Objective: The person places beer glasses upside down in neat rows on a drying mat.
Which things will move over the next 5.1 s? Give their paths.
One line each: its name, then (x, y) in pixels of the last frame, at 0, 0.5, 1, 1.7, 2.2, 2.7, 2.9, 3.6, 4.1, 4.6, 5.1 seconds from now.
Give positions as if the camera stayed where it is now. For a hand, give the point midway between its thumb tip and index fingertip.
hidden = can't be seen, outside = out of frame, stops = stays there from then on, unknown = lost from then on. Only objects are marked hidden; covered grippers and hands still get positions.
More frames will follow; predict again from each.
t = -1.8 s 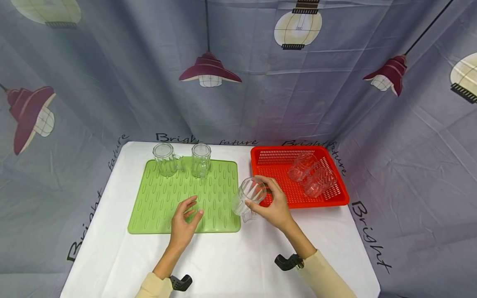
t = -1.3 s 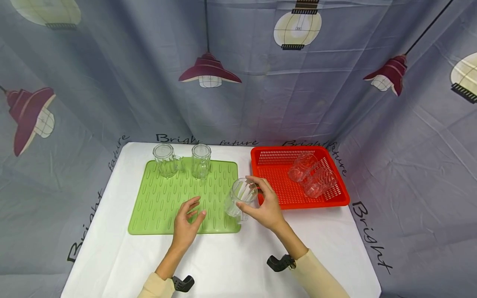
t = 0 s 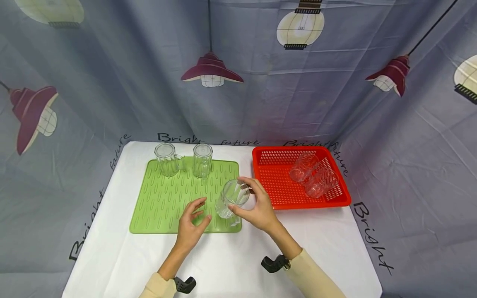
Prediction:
clear glass beer mug: (232, 199) (231, 199) (225, 203) (223, 205) (223, 206) (226, 206) (226, 206) (227, 206) (229, 206) (214, 214) (216, 211)
left hand: (215, 207) (218, 209) (222, 210) (224, 211) (224, 213) (224, 214) (225, 213) (223, 213) (221, 210) (218, 207) (220, 203)
right hand: (239, 193) (238, 191) (232, 195) (230, 198) (232, 199) (239, 199) (242, 197) (247, 195) (248, 194) stops

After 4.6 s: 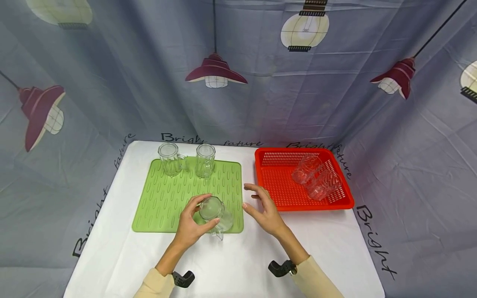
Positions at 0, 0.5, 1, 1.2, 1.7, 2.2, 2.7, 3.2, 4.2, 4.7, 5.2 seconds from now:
clear glass beer mug: (216, 214) (218, 211) (219, 207) (220, 204) (220, 195) (222, 188) (223, 176) (227, 166) (231, 163) stops
left hand: (220, 207) (222, 203) (225, 199) (226, 196) (227, 185) (229, 179) (231, 167) (237, 157) (239, 153) stops
right hand: (250, 195) (252, 194) (254, 195) (256, 196) (256, 198) (256, 202) (258, 204) (258, 206) (260, 211) (262, 213) (262, 214)

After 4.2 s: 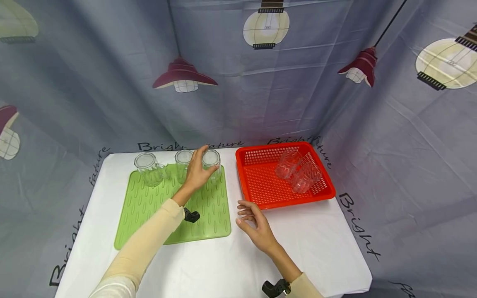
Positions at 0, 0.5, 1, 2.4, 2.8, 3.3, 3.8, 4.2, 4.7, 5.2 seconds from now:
left hand: (219, 155) (221, 156) (222, 156) (214, 178) (204, 194) (189, 209) (185, 211) stops
right hand: (244, 211) (245, 214) (246, 214) (248, 209) (250, 206) (254, 203) (260, 203) (268, 198) (286, 186) (299, 178)

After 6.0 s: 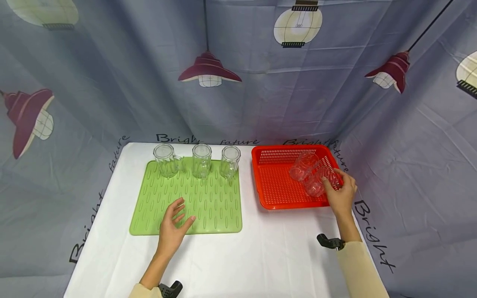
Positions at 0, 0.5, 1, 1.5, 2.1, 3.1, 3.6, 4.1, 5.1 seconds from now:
clear glass beer mug: (321, 182) (321, 181) (321, 181) (320, 181) (318, 184) (317, 186) (314, 186) (307, 186) (287, 190)
right hand: (335, 174) (335, 173) (334, 173) (333, 174) (331, 177) (330, 179) (325, 178) (319, 177) (297, 183)

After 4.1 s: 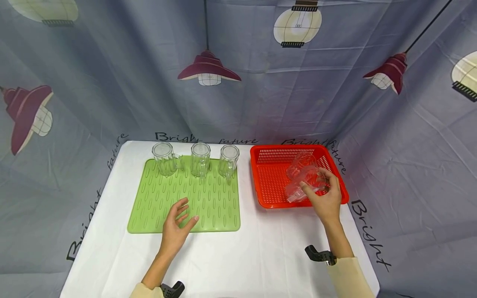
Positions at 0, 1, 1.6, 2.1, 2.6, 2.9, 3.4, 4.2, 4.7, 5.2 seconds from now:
clear glass beer mug: (305, 185) (286, 189) (270, 192) (260, 197) (251, 201) (248, 202) (239, 203) (229, 207) (224, 209) (219, 214)
left hand: (198, 207) (201, 205) (201, 203) (202, 204) (205, 206) (206, 207) (212, 209) (219, 214) (221, 216) (225, 221)
right hand: (317, 176) (295, 182) (279, 185) (269, 190) (259, 193) (256, 194) (246, 196) (237, 199) (230, 202) (225, 209)

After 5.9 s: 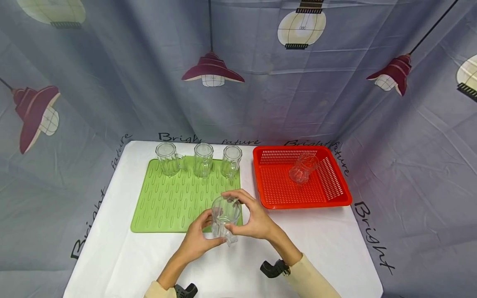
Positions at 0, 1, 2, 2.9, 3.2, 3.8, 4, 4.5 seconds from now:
clear glass beer mug: (225, 216) (228, 212) (219, 217) (201, 213) (194, 210) (180, 201) (176, 198) (172, 191)
left hand: (229, 225) (226, 219) (216, 212) (206, 206) (201, 202) (187, 193) (184, 190) (180, 184)
right hand: (231, 211) (244, 201) (245, 198) (245, 202) (246, 202) stops

